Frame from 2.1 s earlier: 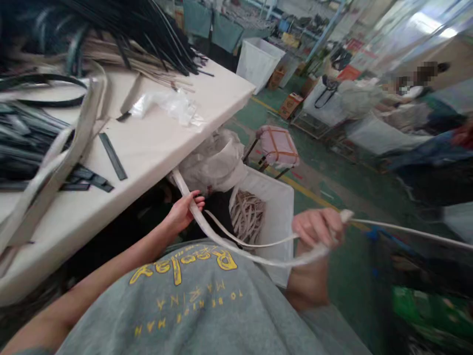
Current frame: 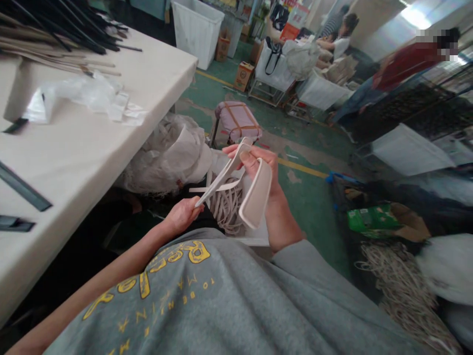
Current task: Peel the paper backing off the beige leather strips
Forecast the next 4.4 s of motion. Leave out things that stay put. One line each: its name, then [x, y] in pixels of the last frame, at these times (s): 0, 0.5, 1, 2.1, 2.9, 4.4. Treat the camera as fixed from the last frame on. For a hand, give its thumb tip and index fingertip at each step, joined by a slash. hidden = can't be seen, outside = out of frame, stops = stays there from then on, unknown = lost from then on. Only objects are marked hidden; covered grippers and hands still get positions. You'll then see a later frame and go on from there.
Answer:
beige leather strip in white paper: [217, 183] [213, 177] [223, 174] hidden hidden hidden
beige leather strip: [256, 192] [212, 200] [218, 195] hidden [170, 193] [25, 164]
white paper backing strip: hidden hidden hidden hidden [25, 100] [87, 218]
left hand: [203, 209]/[200, 212] [217, 191]/[215, 176] [214, 203]/[213, 207] unknown
right hand: [236, 154]/[223, 161] [215, 174]/[203, 177] [225, 173]/[214, 178] [216, 177]/[212, 181] [169, 201]/[169, 210] [43, 189]/[60, 199]

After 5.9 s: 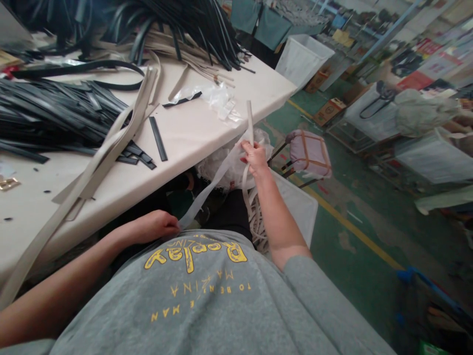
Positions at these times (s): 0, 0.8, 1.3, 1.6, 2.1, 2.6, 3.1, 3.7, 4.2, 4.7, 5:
beige leather strip: [251, 138] [209, 204] [209, 204] [215, 206] [208, 197] [211, 199] [216, 200] [224, 209] [212, 199] [254, 235] [252, 249]
white paper backing strip: [210, 187] [190, 178] [195, 184] [199, 191] [197, 190] [200, 193] [206, 196] [211, 199] [210, 197] [248, 228] [239, 239]
left hand: [182, 233]/[177, 238] [193, 176]/[196, 177] [202, 190]/[202, 190] [205, 199]/[207, 198] [211, 199]/[213, 200] [208, 197]/[208, 197] [204, 195]/[203, 195] [202, 195]/[203, 194] [210, 203]/[214, 200] [203, 185]/[210, 182] [220, 194]/[224, 194]
right hand: [239, 140]/[239, 144] [204, 220]/[211, 238] [206, 214]/[205, 228] [220, 210]/[215, 198] [225, 205]/[218, 192] [224, 203]/[218, 188] [225, 203]/[221, 189] [234, 237]/[224, 217] [214, 206]/[211, 204] [344, 248]/[317, 252] [307, 199]/[293, 208]

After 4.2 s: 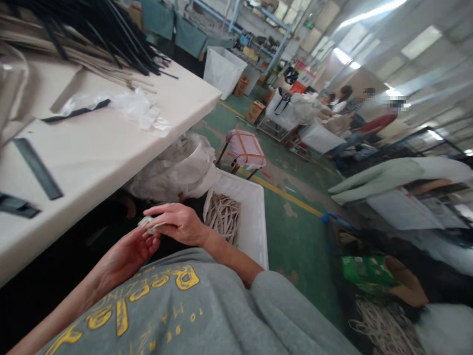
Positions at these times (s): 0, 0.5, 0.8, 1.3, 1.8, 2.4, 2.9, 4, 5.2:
beige leather strip: [150, 223] [202, 246] [203, 261] [191, 256] [167, 212] [208, 202] hidden hidden hidden
white paper backing strip: [145, 223] [195, 242] [187, 257] [182, 256] [165, 236] [184, 220] hidden hidden hidden
white paper backing strip: hidden hidden hidden hidden hidden hidden hidden [71, 107] [123, 203]
left hand: [150, 228]/[152, 223] [140, 209]/[148, 202] [162, 212]/[168, 211] [174, 214]/[183, 212] [176, 207]/[176, 214] [178, 232]/[177, 225] [165, 243]/[168, 229] [163, 239]/[169, 229] [121, 201]/[131, 199]
right hand: [151, 231]/[148, 230] [265, 233]/[254, 241] [235, 196]/[229, 206] [166, 181]/[159, 189] [163, 182]/[153, 192] [243, 176]/[225, 177] [250, 186]/[248, 183] [89, 111]/[71, 100] [135, 243]/[133, 245]

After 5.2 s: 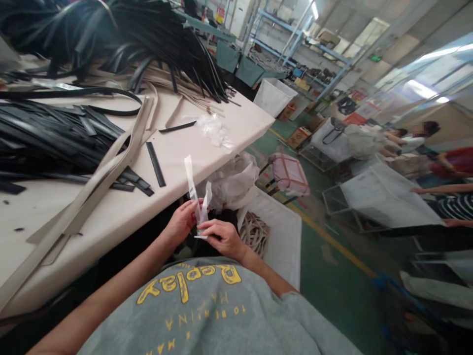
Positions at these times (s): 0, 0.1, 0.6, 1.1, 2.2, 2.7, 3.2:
white paper backing strip: [198, 202] [202, 211] [204, 215] [200, 232] [192, 217] stops
bunch of beige leather strips: [95, 187] [95, 187] [95, 187] [95, 187] [95, 187] [70, 209] [87, 195]
left hand: [199, 200]/[202, 200] [197, 196]/[196, 195] [199, 192]/[196, 192] [204, 230]/[209, 230] [199, 221]/[194, 227] stops
right hand: [204, 238]/[202, 239] [208, 244]/[206, 245] [215, 245]/[213, 245] [198, 210]/[193, 220] [147, 187]/[136, 183] [85, 198]/[85, 203] [86, 196]/[95, 197]

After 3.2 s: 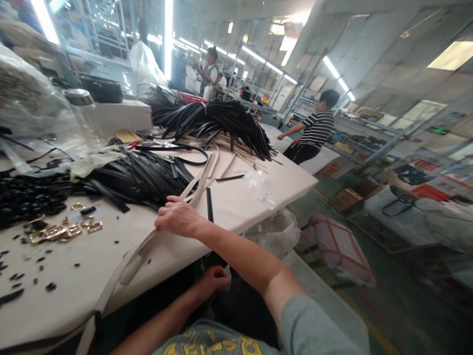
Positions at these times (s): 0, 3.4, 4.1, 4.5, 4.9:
white paper backing strip: [228, 272] hidden hidden [219, 253] [217, 254]
bunch of beige leather strips: [163, 225] hidden [256, 283] [277, 300] [265, 292]

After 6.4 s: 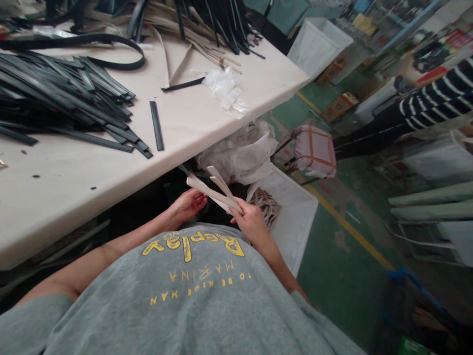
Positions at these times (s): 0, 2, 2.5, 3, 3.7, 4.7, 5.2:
white paper backing strip: [186, 174] hidden hidden hidden [209, 186] [218, 199] [223, 200]
bunch of beige leather strips: [222, 197] [230, 189] [228, 190] [226, 192] [231, 194] [208, 225] [231, 210]
right hand: [229, 207]/[224, 198] [240, 206]/[236, 198] unknown

